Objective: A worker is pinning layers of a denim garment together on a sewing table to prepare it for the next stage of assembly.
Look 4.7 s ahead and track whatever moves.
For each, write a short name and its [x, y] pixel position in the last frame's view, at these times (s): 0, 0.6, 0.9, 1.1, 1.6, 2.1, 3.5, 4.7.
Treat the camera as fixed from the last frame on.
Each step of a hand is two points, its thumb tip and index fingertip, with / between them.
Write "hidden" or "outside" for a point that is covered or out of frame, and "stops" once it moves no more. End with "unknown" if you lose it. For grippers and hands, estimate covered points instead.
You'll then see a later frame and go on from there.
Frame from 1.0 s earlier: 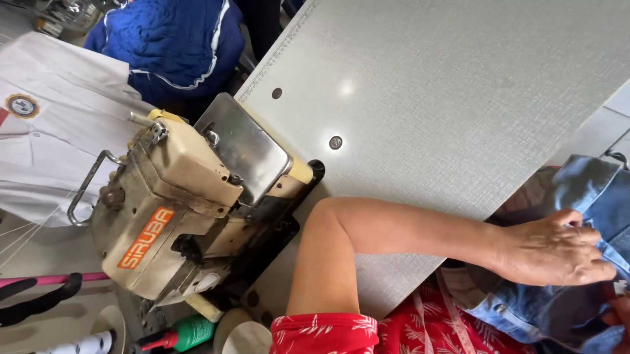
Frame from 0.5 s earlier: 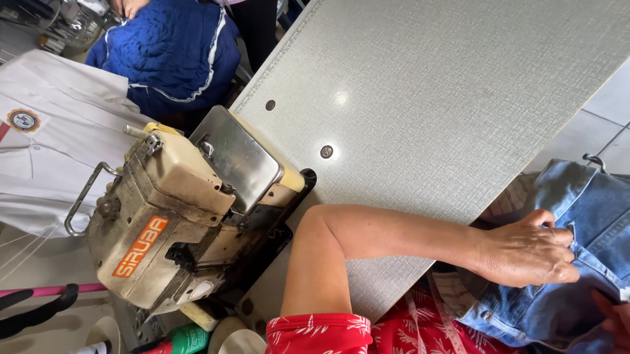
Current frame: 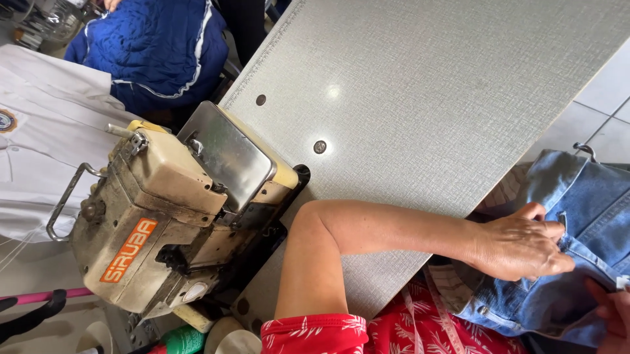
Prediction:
blue denim garment: [571, 246] [579, 245] [581, 245] [583, 246] [594, 243] [591, 243] outside [625, 259]
small metal blade: [622, 282] [614, 278] [614, 279] [610, 281] [614, 278] [608, 276] [552, 269] [531, 280]
left hand: [527, 257]/[538, 268] [534, 249]/[541, 269] [548, 255]/[544, 268] [558, 256]/[552, 266] [567, 262]/[558, 273] [557, 247]/[558, 266] [554, 246]/[558, 259] [545, 243]/[552, 255]
right hand: [600, 309]/[601, 298] [617, 287]/[613, 282] [617, 290]/[618, 291] [616, 290]/[614, 292] [618, 287]/[619, 287] [613, 287]/[614, 290] [558, 278]/[560, 272] [537, 291]/[536, 284]

